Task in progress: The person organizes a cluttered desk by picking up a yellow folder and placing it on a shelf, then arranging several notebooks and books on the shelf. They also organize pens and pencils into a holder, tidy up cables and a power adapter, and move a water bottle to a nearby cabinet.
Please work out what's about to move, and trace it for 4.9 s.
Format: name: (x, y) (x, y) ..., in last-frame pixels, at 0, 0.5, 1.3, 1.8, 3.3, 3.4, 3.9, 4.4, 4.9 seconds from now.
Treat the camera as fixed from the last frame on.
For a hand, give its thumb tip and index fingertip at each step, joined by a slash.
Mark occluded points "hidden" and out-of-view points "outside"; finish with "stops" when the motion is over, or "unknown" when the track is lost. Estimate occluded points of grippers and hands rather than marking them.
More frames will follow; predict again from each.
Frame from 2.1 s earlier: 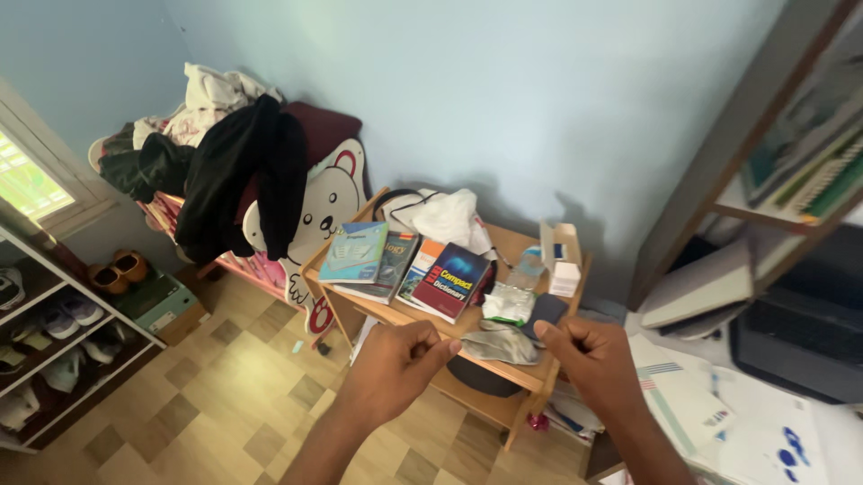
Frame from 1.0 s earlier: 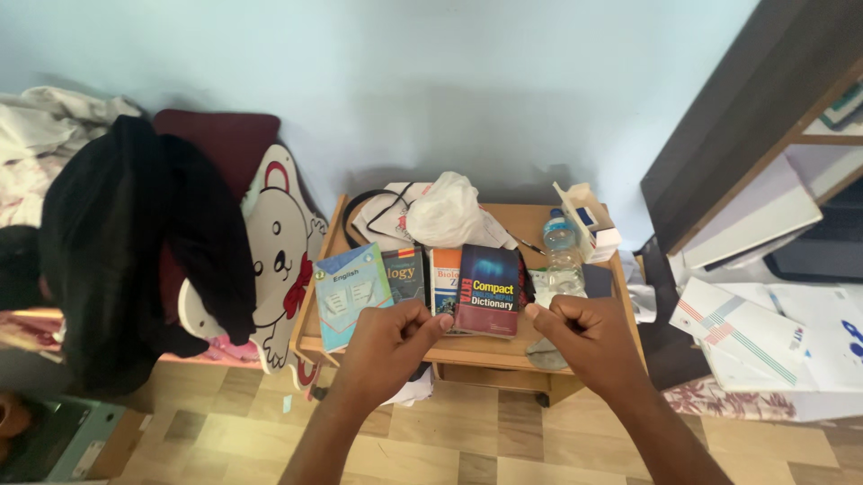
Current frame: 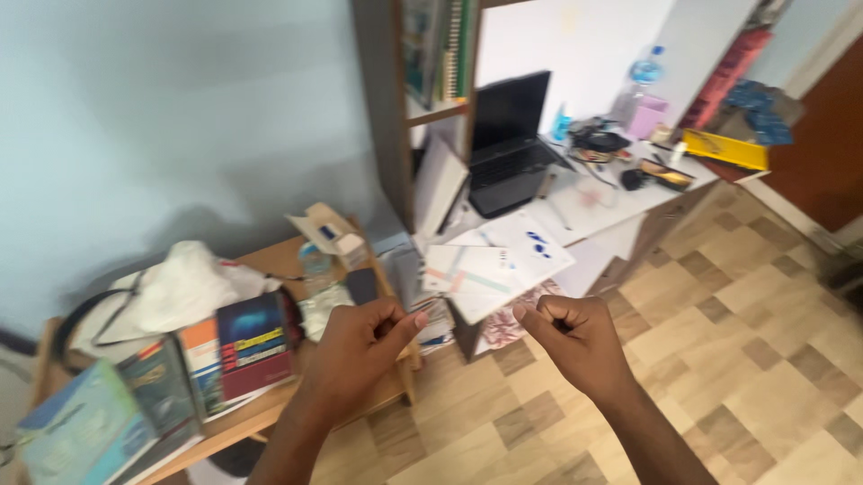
black glasses case: (665, 174) (665, 174) (665, 174) (665, 174) (657, 164) (655, 166) (678, 150) (690, 146) (683, 155)
eyeglasses: (697, 144) (697, 144) (697, 144) (697, 144) (697, 144) (697, 144) (697, 144) (697, 136) (707, 130)
left hand: (423, 318)/(409, 341) (611, 260)/(584, 277) (696, 159)/(676, 171) (748, 134)/(727, 148) (687, 157)/(671, 162) (685, 165)/(670, 171) (688, 143)/(671, 155) (686, 127)/(692, 134) (681, 133)/(679, 142)
right hand: (521, 310)/(568, 339) (713, 275)/(759, 307) (772, 191)/(805, 214) (807, 154)/(839, 168) (678, 173)/(672, 159) (677, 175)/(671, 161) (703, 154)/(694, 141) (701, 131)/(710, 123) (706, 123)/(716, 116)

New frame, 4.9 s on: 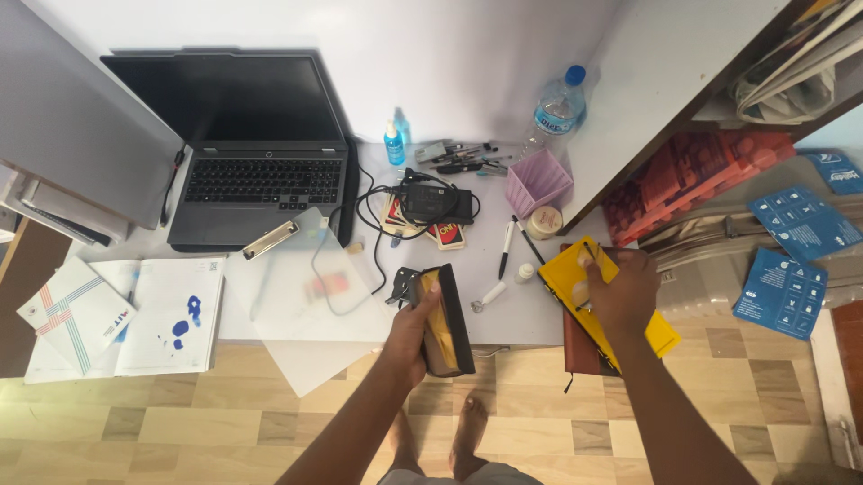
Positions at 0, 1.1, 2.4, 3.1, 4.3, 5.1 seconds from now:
black glasses case: (444, 321) (488, 305) (484, 299) (484, 297) (468, 289) (446, 265)
eyeglasses: (585, 276) (583, 272) (482, 275) (491, 283) (462, 289) hidden
left hand: (436, 288)/(446, 296) (441, 270)/(483, 275) (440, 276)/(484, 275) (431, 275)/(476, 274) (443, 268)/(459, 264) (433, 244)/(452, 240)
right hand: (583, 264)/(615, 259) (583, 270)/(600, 271) (490, 296)/(500, 278) (505, 282)/(507, 270) (513, 293)/(501, 283) (482, 290)/(479, 285)

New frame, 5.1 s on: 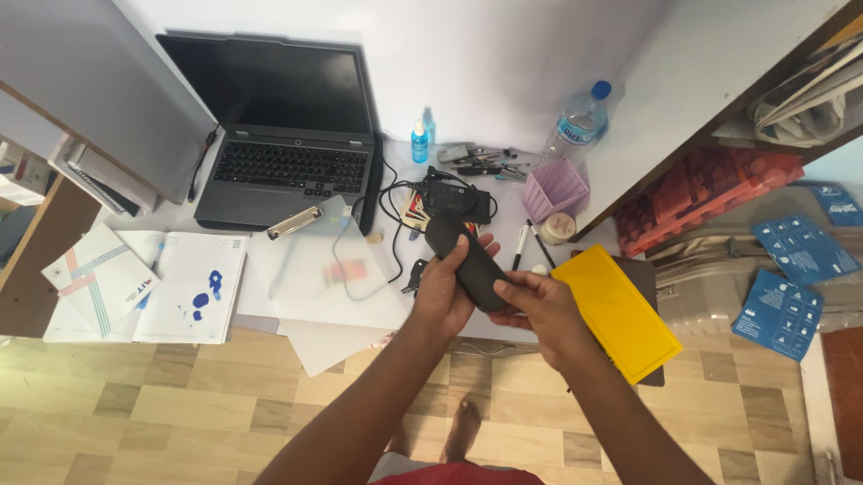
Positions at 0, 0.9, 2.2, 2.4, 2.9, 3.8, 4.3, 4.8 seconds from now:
black glasses case: (468, 260) (285, 74) outside outside outside hidden hidden hidden
small black power adapter with wrapped cord: (417, 276) (417, 276) (417, 276) (417, 276) (417, 276) (417, 276) (418, 264) (460, 289)
left hand: (459, 238)/(475, 236) (76, 141)/(54, 72) outside outside outside (185, 205)/(218, 205) (267, 241)/(295, 258) (369, 296)/(384, 302)
right hand: (503, 286)/(499, 282) (373, 18)/(358, 36) outside outside outside (384, 247)/(400, 243) (399, 269)/(427, 258) (487, 276)/(449, 258)

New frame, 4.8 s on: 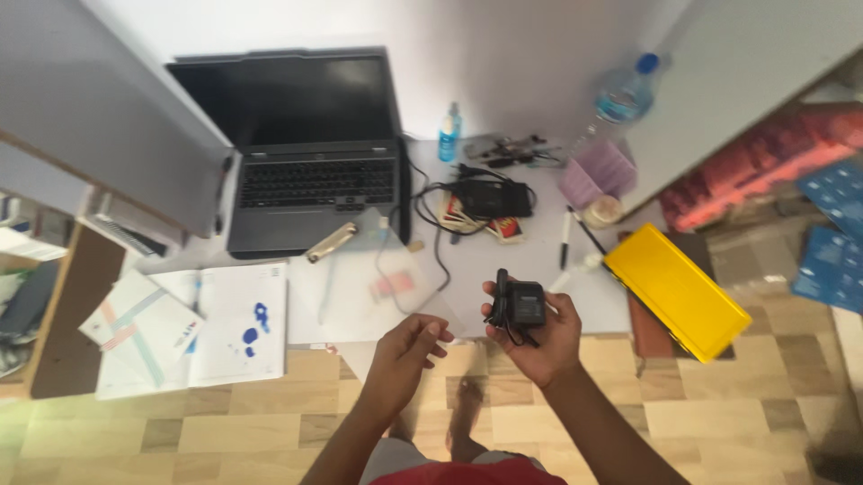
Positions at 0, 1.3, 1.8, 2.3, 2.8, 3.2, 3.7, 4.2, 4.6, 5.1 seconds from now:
small black power adapter with wrapped cord: (519, 306) outside outside outside outside outside outside outside outside hidden
left hand: (432, 327)/(445, 329) outside outside outside outside outside outside outside outside outside
right hand: (547, 292)/(502, 276) outside outside outside outside outside outside outside outside outside

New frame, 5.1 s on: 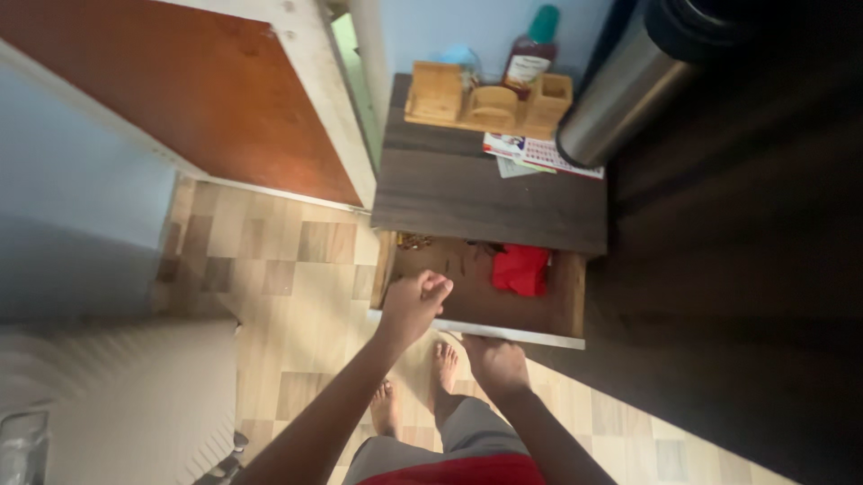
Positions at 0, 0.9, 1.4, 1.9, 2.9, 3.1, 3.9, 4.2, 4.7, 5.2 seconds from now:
white-fronted wooden drawer: (479, 329) (512, 249) outside hidden hidden hidden hidden hidden hidden hidden
left hand: (448, 283)/(442, 282) (359, 409)/(357, 403) outside unknown
right hand: (470, 342)/(467, 330) (477, 270)/(489, 254) outside unknown

